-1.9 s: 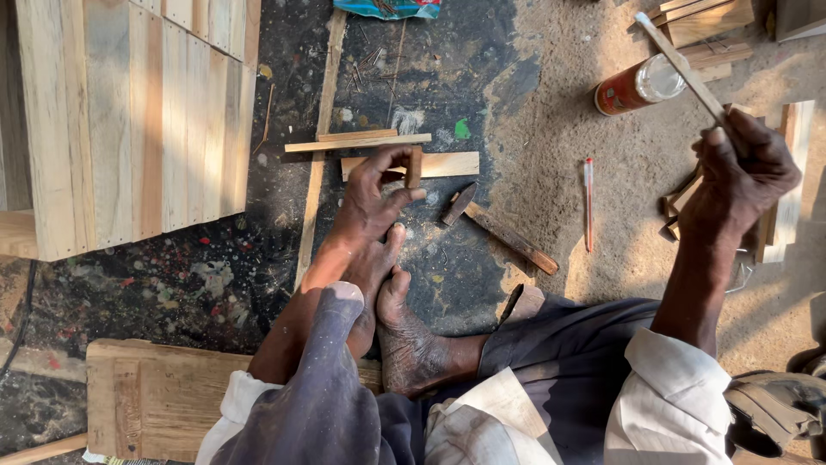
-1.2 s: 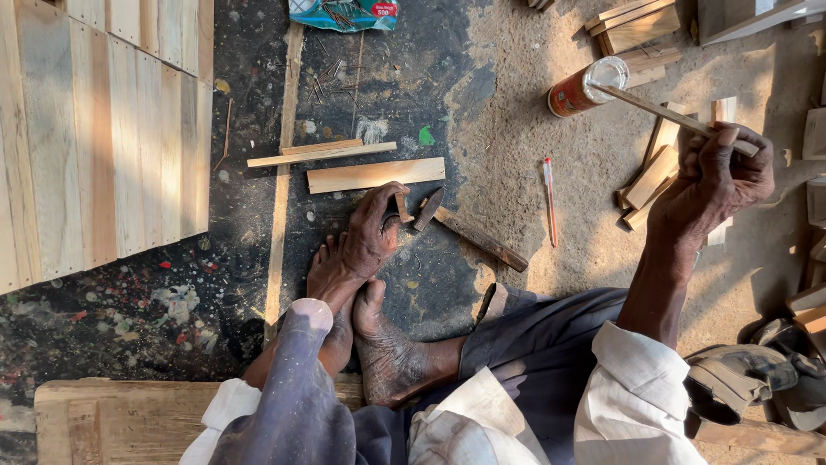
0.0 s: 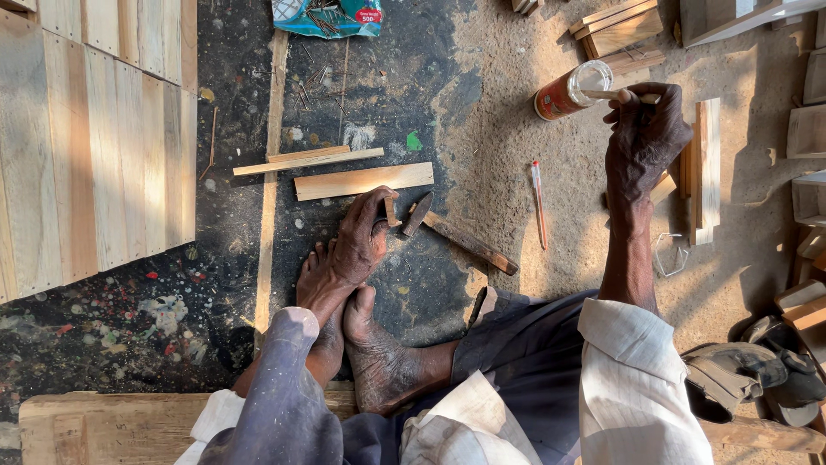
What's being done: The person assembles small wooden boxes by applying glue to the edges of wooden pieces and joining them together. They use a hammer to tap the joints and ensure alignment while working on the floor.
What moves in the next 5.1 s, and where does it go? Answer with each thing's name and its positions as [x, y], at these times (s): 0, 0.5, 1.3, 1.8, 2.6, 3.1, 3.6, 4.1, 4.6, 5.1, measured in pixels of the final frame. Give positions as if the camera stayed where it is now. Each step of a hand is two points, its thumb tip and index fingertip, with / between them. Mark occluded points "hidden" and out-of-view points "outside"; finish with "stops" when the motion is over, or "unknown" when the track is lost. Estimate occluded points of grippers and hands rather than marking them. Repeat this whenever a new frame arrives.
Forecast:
thin wooden glue stick: [617, 96] [640, 96] [672, 128] [685, 131] [669, 143] [668, 145] [506, 199] [460, 212] [459, 212] [458, 222]
right hand: [625, 88]/[629, 94] [670, 96]/[671, 101] [701, 140]/[703, 145] [717, 150]/[716, 152] [726, 167]/[705, 166] [738, 173]/[706, 170] [562, 204]/[550, 204] [511, 211]/[501, 210] [512, 210]/[503, 209] [511, 212]/[497, 215]

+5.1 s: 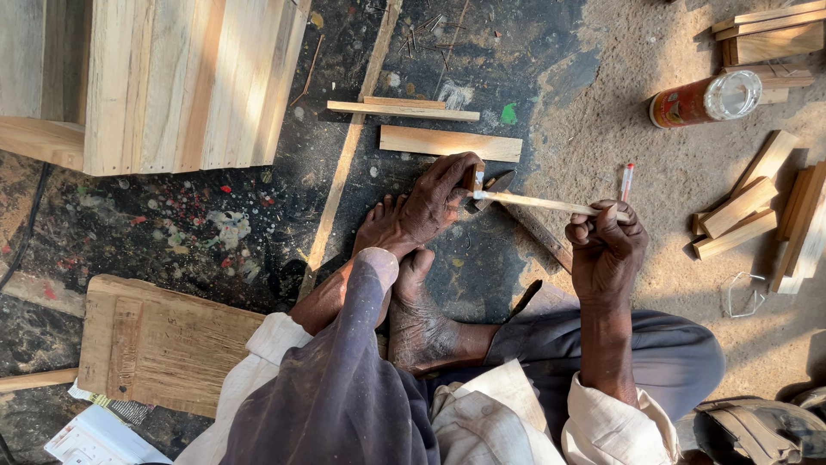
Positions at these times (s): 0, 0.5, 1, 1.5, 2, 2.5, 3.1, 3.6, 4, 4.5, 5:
thin wooden glue stick: [552, 204] [552, 204] [548, 207] [555, 194] [584, 189] [765, 95] [750, 92] [763, 93] [758, 92] [764, 114] [764, 114]
small brown wooden block: [475, 180] [476, 180] [475, 179] [476, 180] [476, 178] [482, 177] [482, 177] [482, 177] [481, 177] [495, 177] [533, 203]
left hand: [465, 189]/[472, 155] [469, 189]/[475, 159] [469, 186]/[476, 161] [470, 188]/[476, 161] [468, 186]/[480, 159] [476, 186]/[490, 160] [477, 186]/[491, 158] [478, 185]/[490, 156] [478, 185]/[492, 158] [493, 187]/[506, 159] [545, 203]/[571, 180]
right hand: [615, 206]/[598, 206] [612, 206]/[600, 205] [610, 205]/[596, 205] [618, 197]/[605, 196] [651, 198]/[640, 196] [800, 161]/[798, 154] [779, 151]/[778, 147] [783, 153]/[777, 150] [773, 148]/[773, 146] outside/[814, 198] [645, 272]/[642, 254]

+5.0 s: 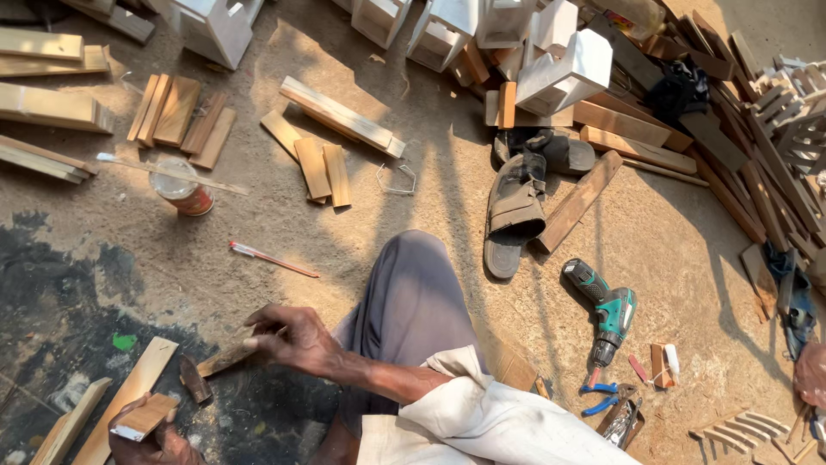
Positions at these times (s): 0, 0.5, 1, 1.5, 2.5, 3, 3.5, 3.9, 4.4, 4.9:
small brown wooden block: [145, 417] [193, 421] [173, 400] [159, 359] [135, 366] [135, 368] [134, 368] [137, 370] hidden hidden
pale flat wooden slat: [126, 398] [126, 398] [126, 398] [117, 418] [134, 441] [147, 404] [112, 436] [116, 434] [111, 434] [92, 436]
left hand: [162, 394]/[139, 375] [188, 442]/[166, 416] [157, 430]/[127, 410] [118, 403]/[97, 381] [143, 413]/[91, 393] [129, 413]/[73, 409] [138, 389]/[90, 379] [141, 390]/[99, 375] [141, 384]/[95, 372] [123, 386]/[79, 373]
right hand: [250, 339]/[246, 325] [217, 426]/[187, 396] [179, 418]/[160, 389] [163, 371]/[141, 347] [147, 379]/[115, 360] [147, 380]/[115, 360] [142, 377]/[116, 360] [145, 378]/[112, 361] [156, 366]/[110, 358] [140, 370]/[92, 366]

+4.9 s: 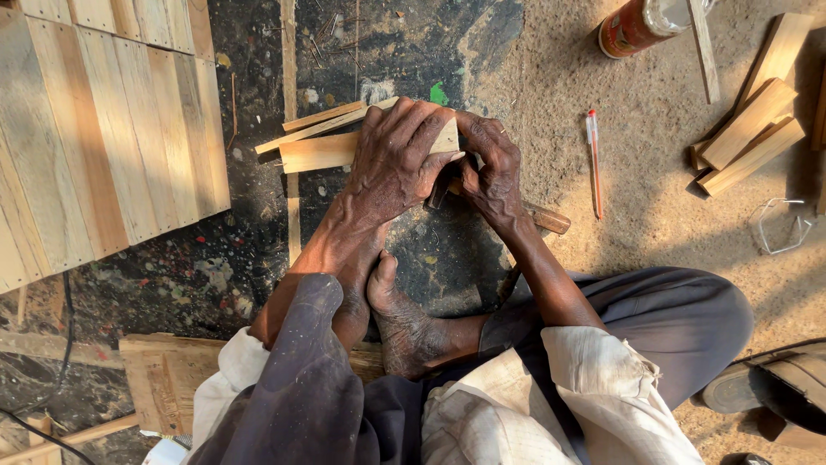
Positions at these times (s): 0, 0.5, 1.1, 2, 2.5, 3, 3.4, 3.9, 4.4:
pale flat wooden slat: [368, 146] [358, 147] [363, 147] [371, 148] [372, 146] [352, 151] [340, 155] [345, 154] [338, 153]
hammer with wooden handle: [542, 217] [542, 217] [542, 217] [542, 217] [542, 217] [451, 188] [460, 211] [501, 182] [463, 178]
left hand: [452, 157]/[450, 114] [443, 159]/[444, 118] [445, 160]/[444, 116] [451, 155]/[449, 114] [455, 155]/[450, 118] [433, 160]/[435, 120] [417, 158]/[425, 124] [431, 158]/[429, 125] [432, 163]/[426, 128]
right hand: [464, 154]/[453, 114] [458, 154]/[443, 118] [460, 153]/[448, 116] [454, 170]/[453, 129] [463, 160]/[464, 111] [447, 199]/[455, 155] [461, 226]/[465, 194] [483, 214]/[519, 165] [465, 209]/[478, 178]

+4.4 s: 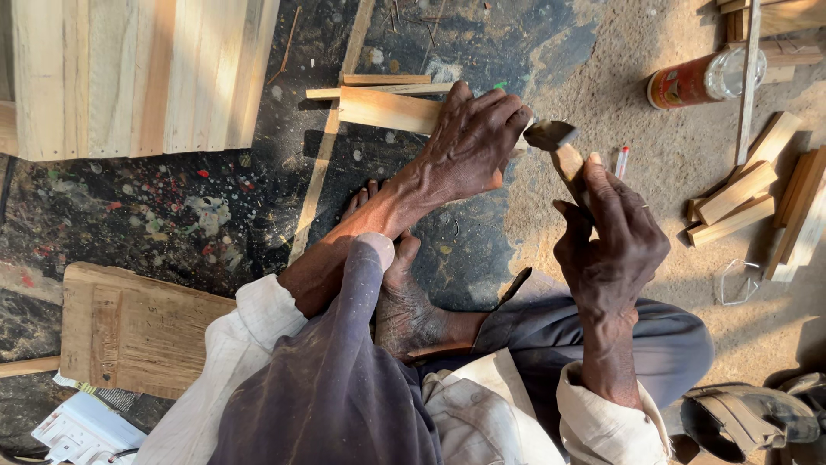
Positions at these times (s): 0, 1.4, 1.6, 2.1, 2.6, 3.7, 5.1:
hammer with wooden handle: [572, 168] [606, 188] [574, 171] [569, 172] [605, 189] [585, 181] [606, 176]
right hand: [562, 197]/[598, 169] [578, 201]/[616, 176] [574, 205]/[599, 175] [575, 200]/[598, 177] [587, 207]/[625, 178] [594, 213]/[618, 185] [583, 205]/[636, 172]

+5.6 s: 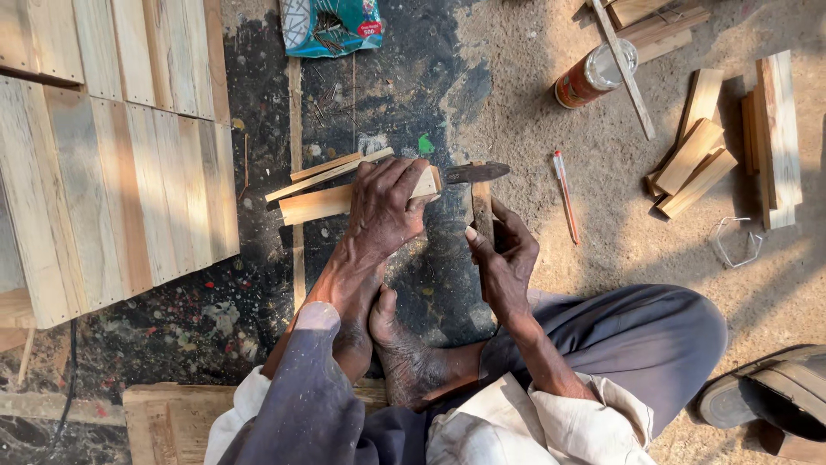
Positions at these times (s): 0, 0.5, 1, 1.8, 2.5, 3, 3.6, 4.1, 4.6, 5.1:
small brown wooden block: [438, 180] [437, 177] [440, 175] [232, 205] [221, 238] [244, 229] [280, 234] [322, 217] [336, 210] [339, 210]
pale flat wooden slat: [355, 198] [357, 195] [360, 195] [294, 264] [293, 254] [318, 248] [367, 228] [374, 226] [380, 219] [380, 221]
hammer with wooden handle: [481, 211] [474, 219] [471, 213] [496, 210] [503, 218] stops
short wooden piece: [325, 167] [325, 167] [325, 167] [325, 167] [307, 148] [460, 222] [440, 221] [445, 214] stops
long tan wooden slat: [329, 174] [329, 174] [329, 174] [329, 174] [309, 173] [329, 158] stops
left hand: [425, 196]/[425, 160] [426, 200]/[426, 162] [425, 200]/[427, 163] [266, 233]/[235, 205] [243, 257]/[216, 235] [278, 253]/[237, 230] [372, 250]/[366, 211] [419, 236]/[422, 195] [449, 229]/[446, 191] [452, 227]/[449, 189]
right hand: [465, 231]/[480, 199] [464, 240]/[482, 206] [471, 236]/[487, 199] [443, 221]/[448, 189] [303, 137]/[296, 142] [446, 243]/[448, 218] [450, 225]/[433, 201] [455, 219]/[444, 193] stops

